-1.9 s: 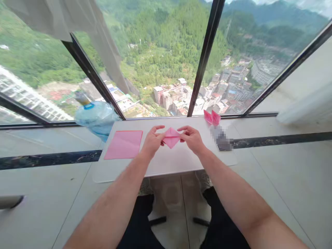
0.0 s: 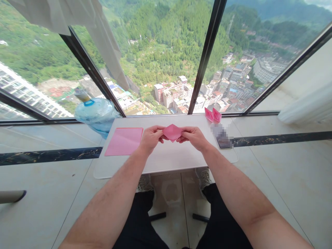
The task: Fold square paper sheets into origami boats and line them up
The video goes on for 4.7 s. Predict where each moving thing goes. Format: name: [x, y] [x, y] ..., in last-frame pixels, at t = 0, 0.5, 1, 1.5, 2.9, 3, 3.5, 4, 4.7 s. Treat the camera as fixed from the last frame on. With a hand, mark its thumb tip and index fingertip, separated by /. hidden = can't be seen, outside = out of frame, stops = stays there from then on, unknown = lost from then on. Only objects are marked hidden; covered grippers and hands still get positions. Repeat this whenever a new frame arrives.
left hand: [166, 132]/[168, 130] [166, 133]/[166, 130] [166, 131]/[165, 131] [174, 131]/[170, 129] [175, 131]/[172, 130] [174, 130]/[171, 129] [175, 131]/[172, 130] [177, 133]/[174, 132] [175, 130]/[172, 128]

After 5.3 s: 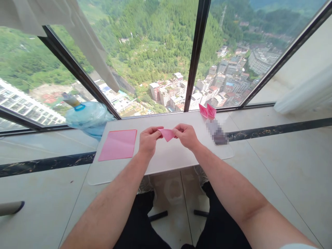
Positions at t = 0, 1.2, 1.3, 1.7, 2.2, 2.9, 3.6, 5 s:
pink folded paper boat: [167, 134] [166, 136] [165, 136] [165, 136] [167, 143] [168, 138] [168, 138] [171, 137]
left hand: [165, 130]/[163, 128] [163, 129]/[163, 132] [163, 130]/[163, 132] [161, 128]/[164, 132] [169, 139]/[167, 140] [164, 136]/[165, 139] [171, 143]/[173, 136] [169, 135]/[168, 135]
right hand: [172, 130]/[173, 134] [170, 133]/[172, 135] [170, 133]/[172, 135] [170, 134]/[172, 136] [170, 138]/[171, 141] [173, 133]/[174, 135] [168, 138]/[168, 132] [173, 133]/[173, 133]

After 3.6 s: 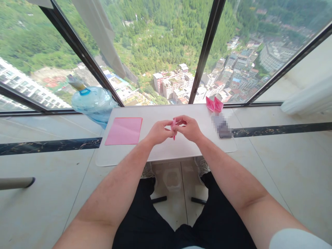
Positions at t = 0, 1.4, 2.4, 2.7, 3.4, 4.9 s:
left hand: [177, 132]/[179, 126] [174, 125]/[173, 124] [174, 117]/[172, 113] [176, 124]/[171, 111] [179, 125]/[175, 124] [177, 123]/[176, 120]
right hand: [173, 127]/[174, 121] [178, 123]/[178, 123] [177, 121]/[175, 117] [179, 122]/[176, 118] [176, 122]/[176, 120] [178, 120]/[176, 118]

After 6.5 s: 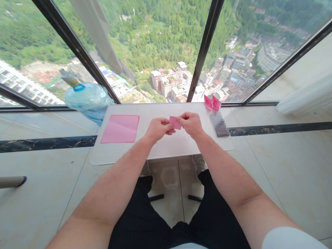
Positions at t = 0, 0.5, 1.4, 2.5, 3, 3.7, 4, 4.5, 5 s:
pink folded paper boat: [175, 123] [173, 120] [168, 119] [170, 122] [170, 122] [168, 125] [168, 127] [164, 124] [166, 128]
left hand: [178, 125]/[174, 125] [173, 121]/[169, 120] [170, 119]/[167, 114] [172, 125]/[168, 119] [171, 124]/[167, 118] [172, 121]/[171, 120] [171, 121]/[170, 121] [162, 112]/[158, 114] [170, 117]/[165, 119]
right hand: [176, 118]/[178, 122] [177, 115]/[178, 120] [173, 117]/[170, 122] [170, 126]/[171, 118] [171, 124]/[175, 123] [171, 123]/[171, 126] [171, 123]/[171, 127] [171, 123]/[170, 124] [168, 122]/[170, 123]

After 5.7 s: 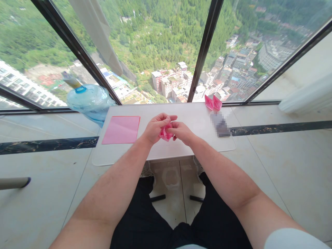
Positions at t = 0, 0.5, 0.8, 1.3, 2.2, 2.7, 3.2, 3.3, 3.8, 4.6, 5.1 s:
pink folded paper boat: [167, 132] [171, 124] [171, 124] [170, 125] [171, 127] [171, 126] [171, 125] stops
left hand: [173, 120]/[167, 123] [168, 119]/[170, 118] [173, 122]/[171, 122] [173, 121]/[169, 124] [172, 126]/[170, 127] [173, 130]/[170, 127] [169, 129]/[169, 127] [169, 129]/[169, 128] [169, 125]/[167, 130] [166, 123]/[166, 120] [169, 124]/[168, 118]
right hand: [166, 131]/[167, 132] [170, 122]/[174, 124] [171, 121]/[174, 124] [170, 124]/[172, 125] [172, 129]/[177, 129] [174, 128]/[176, 128] [173, 129]/[176, 128] [173, 130]/[175, 128] [174, 126]/[177, 129] [170, 124]/[171, 122] [175, 125]/[171, 118]

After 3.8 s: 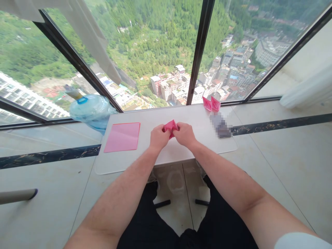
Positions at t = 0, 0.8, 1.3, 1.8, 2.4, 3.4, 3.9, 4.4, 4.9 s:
pink folded paper boat: [171, 128] [170, 127] [170, 128] [169, 127] [171, 124] [183, 154] [173, 128] [172, 126] [170, 125]
left hand: [169, 129]/[167, 134] [166, 127]/[165, 125] [169, 129]/[167, 123] [166, 128]/[168, 123] [165, 125]/[163, 122] [169, 135]/[170, 136] [175, 131]/[170, 130] [163, 128]/[164, 123] [165, 126]/[166, 121]
right hand: [174, 130]/[177, 133] [170, 129]/[170, 126] [174, 129]/[170, 122] [179, 128]/[175, 125] [175, 123]/[174, 125] [177, 147]/[173, 141] [183, 126]/[181, 124] [182, 124]/[177, 121] [177, 125]/[172, 121]

